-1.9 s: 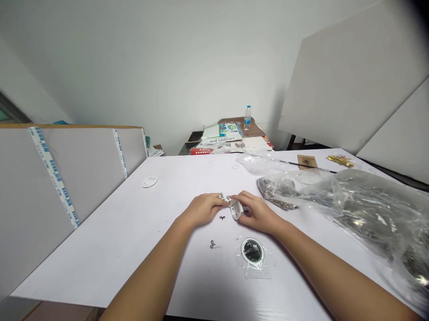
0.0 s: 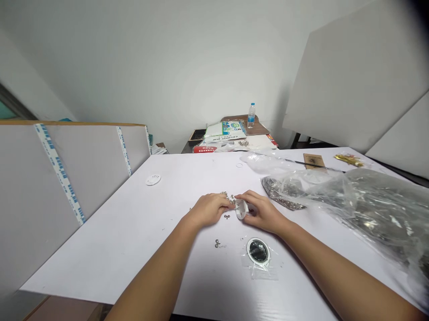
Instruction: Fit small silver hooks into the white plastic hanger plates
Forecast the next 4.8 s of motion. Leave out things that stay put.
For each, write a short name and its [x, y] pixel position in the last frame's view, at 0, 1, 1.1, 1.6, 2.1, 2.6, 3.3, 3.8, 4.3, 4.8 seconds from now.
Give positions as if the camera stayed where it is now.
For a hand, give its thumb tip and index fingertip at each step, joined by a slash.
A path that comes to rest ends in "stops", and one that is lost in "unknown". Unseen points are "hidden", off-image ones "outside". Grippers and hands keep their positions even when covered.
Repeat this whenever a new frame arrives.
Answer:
round white plastic plate: [241, 209] [241, 209] [241, 209] [244, 197] [242, 198] [242, 199] [245, 197] [247, 195] [242, 198] [241, 201]
thin dark metal tool: hidden hidden hidden [229, 197] [230, 198] [229, 200] [212, 190] [210, 207] [215, 190] [226, 196]
small silver hook: hidden hidden hidden hidden hidden hidden hidden hidden [218, 196] [231, 199]
left hand: [229, 206]/[236, 210] [230, 206]/[234, 212] [229, 206]/[233, 212] [233, 204]/[238, 194] [238, 205]/[238, 201] [238, 204]/[236, 200] [220, 203]/[219, 201] [209, 222]/[209, 217] [216, 196]/[217, 198] [232, 198]/[230, 199]
right hand: [246, 215]/[234, 199] [245, 215]/[235, 201] [246, 215]/[235, 201] [245, 200]/[243, 191] [245, 197]/[240, 202] [247, 195]/[239, 202] [246, 195]/[244, 195] [246, 195]/[246, 192] [243, 203]/[243, 194] [246, 208]/[241, 194]

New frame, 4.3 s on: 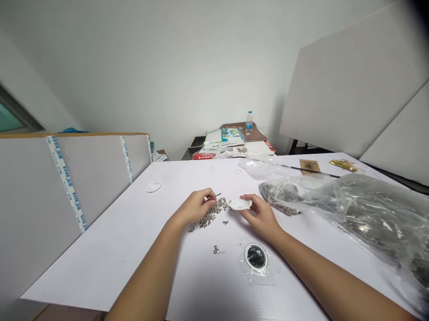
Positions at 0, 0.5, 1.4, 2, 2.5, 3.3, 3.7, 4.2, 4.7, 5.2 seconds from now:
round white plastic plate: [240, 204] [238, 206] [239, 206] [239, 208] [239, 208] [239, 214] stops
thin dark metal tool: [214, 196] [224, 202] [225, 201] [226, 203] [224, 202] [217, 200] [217, 200] [224, 203] [231, 213] [232, 213]
small silver hook: [217, 202] [229, 204] [231, 205] [233, 205] [233, 207] hidden hidden hidden hidden hidden
left hand: [215, 202]/[216, 204] [230, 204]/[229, 205] [230, 206]/[231, 206] [232, 206]/[233, 208] [233, 209]/[231, 207] [230, 215]/[224, 214] [233, 215]/[225, 214] [225, 206]/[231, 204] [228, 214]/[236, 215] [228, 214]/[237, 216]
right hand: [241, 209]/[240, 200] [244, 214]/[238, 200] [244, 213]/[237, 200] [242, 214]/[235, 203] [242, 215]/[237, 205] [240, 221]/[239, 206] [240, 221]/[236, 208] [246, 218]/[235, 205] [246, 220]/[235, 210] [245, 220]/[235, 210]

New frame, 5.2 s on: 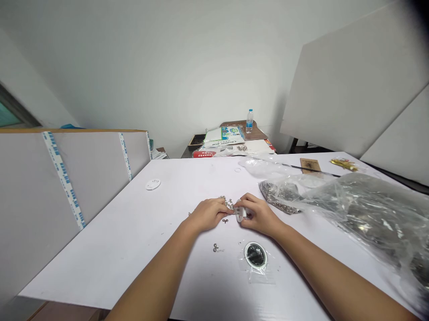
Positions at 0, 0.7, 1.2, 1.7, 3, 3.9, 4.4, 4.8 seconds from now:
left hand: [228, 213]/[237, 214] [225, 213]/[231, 217] [227, 212]/[235, 215] [228, 212]/[235, 214] [225, 212]/[234, 214] [226, 213]/[235, 215] [222, 214]/[235, 216] [218, 218]/[234, 218]

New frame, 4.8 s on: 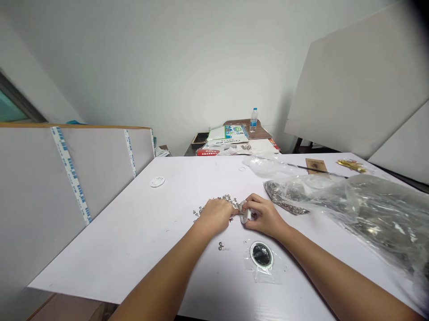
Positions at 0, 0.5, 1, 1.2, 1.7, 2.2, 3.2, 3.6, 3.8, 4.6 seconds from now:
left hand: [223, 216]/[239, 217] [227, 216]/[236, 219] [230, 213]/[240, 217] [232, 212]/[240, 215] [232, 212]/[237, 216] [232, 211]/[236, 216] [227, 211]/[234, 217] [226, 213]/[230, 219] [226, 214]/[230, 219] [230, 211]/[238, 216]

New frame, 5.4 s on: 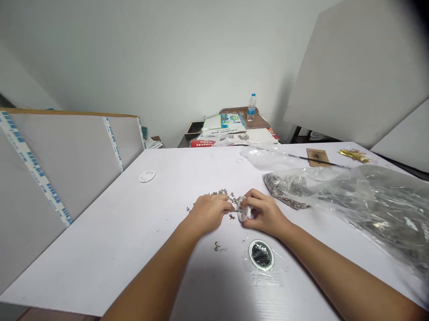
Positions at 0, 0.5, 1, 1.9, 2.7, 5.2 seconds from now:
round white plastic plate: [243, 210] [243, 210] [243, 210] [242, 210] [247, 196] hidden
thin dark metal tool: [235, 210] [234, 211] [236, 211] [235, 211] [232, 197] [227, 201]
left hand: [228, 208]/[235, 213] [222, 211]/[229, 216] [220, 211]/[227, 217] [223, 211]/[229, 216] [240, 201]/[238, 200] [239, 204]/[239, 204]
right hand: [248, 218]/[243, 212] [248, 218]/[243, 213] [248, 218]/[243, 213] [248, 217]/[243, 212] [249, 196]/[247, 204] unknown

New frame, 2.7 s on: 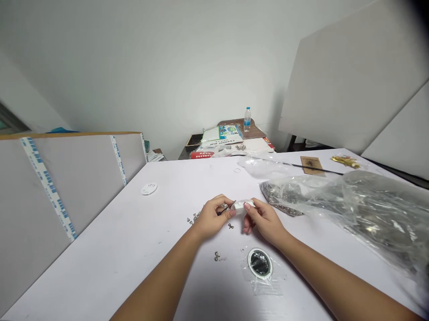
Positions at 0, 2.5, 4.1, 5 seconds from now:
round white plastic plate: [149, 188] [149, 188] hidden [251, 211]
thin dark metal tool: [229, 206] [226, 211] [157, 187] [221, 210]
left hand: [237, 210]/[236, 209] [236, 213]/[237, 213] [157, 189]/[156, 191] [225, 212]/[224, 213]

